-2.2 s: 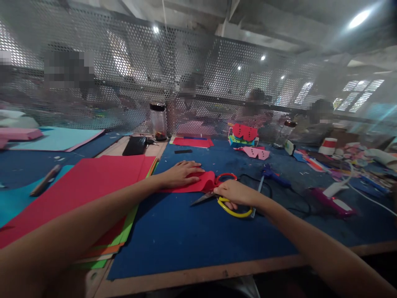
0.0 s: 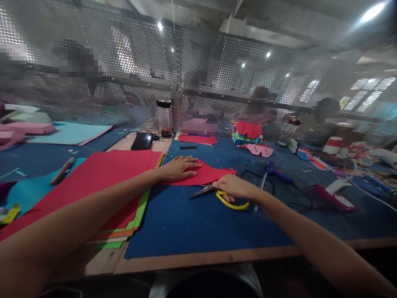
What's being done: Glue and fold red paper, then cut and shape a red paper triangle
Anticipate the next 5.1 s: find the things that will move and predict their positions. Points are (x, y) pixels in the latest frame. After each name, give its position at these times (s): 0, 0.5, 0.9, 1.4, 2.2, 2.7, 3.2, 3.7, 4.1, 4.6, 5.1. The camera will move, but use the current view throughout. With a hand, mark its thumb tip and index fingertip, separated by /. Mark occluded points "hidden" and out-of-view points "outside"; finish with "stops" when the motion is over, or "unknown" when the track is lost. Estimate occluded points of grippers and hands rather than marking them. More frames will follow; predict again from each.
scissors with red and yellow handles: (217, 190) (214, 190) (216, 191) (215, 191) (213, 191) (210, 191) (209, 192) (208, 191) (206, 192) stops
right hand: (212, 184)/(227, 201) (211, 184)/(223, 200) (213, 185)/(225, 200) (211, 185)/(223, 200) (209, 186)/(221, 200) (206, 186)/(219, 201) (203, 186)/(217, 202) (204, 186)/(216, 201) (201, 187)/(214, 200) (200, 186)/(212, 201) (199, 186)/(212, 203)

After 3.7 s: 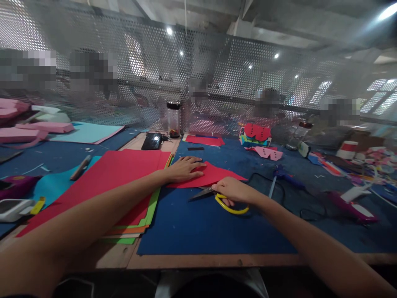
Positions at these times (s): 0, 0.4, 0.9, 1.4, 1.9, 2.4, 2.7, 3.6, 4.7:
scissors with red and yellow handles: (216, 193) (214, 193) (212, 194) (211, 193) (209, 194) (205, 194) (205, 195) stops
right hand: (212, 187)/(225, 203) (209, 188)/(222, 201) (208, 187)/(220, 202) (208, 187)/(220, 204) (206, 188)/(217, 204) (203, 187)/(211, 202) (203, 188)/(212, 204) (200, 188)/(209, 203) (198, 189)/(209, 205)

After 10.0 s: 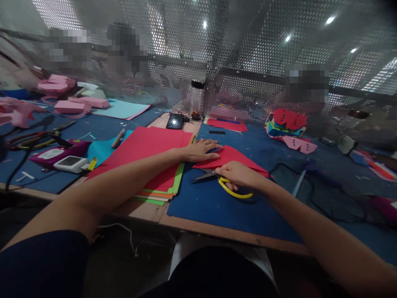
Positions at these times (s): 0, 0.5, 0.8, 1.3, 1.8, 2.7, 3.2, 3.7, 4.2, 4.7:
scissors with red and yellow handles: (219, 176) (219, 177) (220, 177) (218, 177) (218, 177) (244, 190) (271, 141) (256, 139) (263, 137) (263, 137)
right hand: (215, 171)/(229, 188) (214, 170)/(227, 186) (215, 171)/(227, 187) (213, 171)/(226, 187) (211, 171)/(226, 186) (235, 182)/(256, 200) (264, 135)/(266, 146) (253, 136)/(256, 136) (243, 163)/(236, 150) (244, 167)/(239, 158)

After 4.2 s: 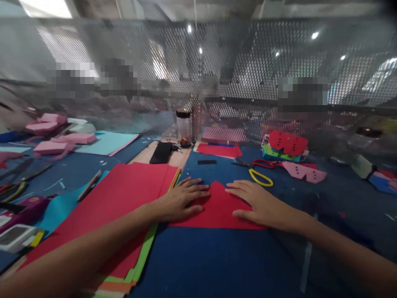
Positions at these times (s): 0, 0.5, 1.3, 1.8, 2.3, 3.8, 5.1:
red paper triangle: (217, 208) (215, 206) (260, 183) (289, 164) (280, 163) (241, 249) (246, 181)
red paper triangle: hidden (226, 224) (232, 211) (233, 188) (225, 139) (226, 162) (226, 162)
left hand: (202, 210)/(212, 195) (202, 198)/(209, 189) (208, 224)/(218, 204) (215, 187)/(217, 182) (213, 144)/(212, 141) (229, 277)/(231, 268) (218, 187)/(222, 185)
right hand: (234, 213)/(227, 191) (236, 219)/(230, 204) (290, 198)/(283, 195) (316, 187)/(305, 192) (314, 197)/(302, 193) (263, 281)/(250, 254) (288, 200)/(268, 189)

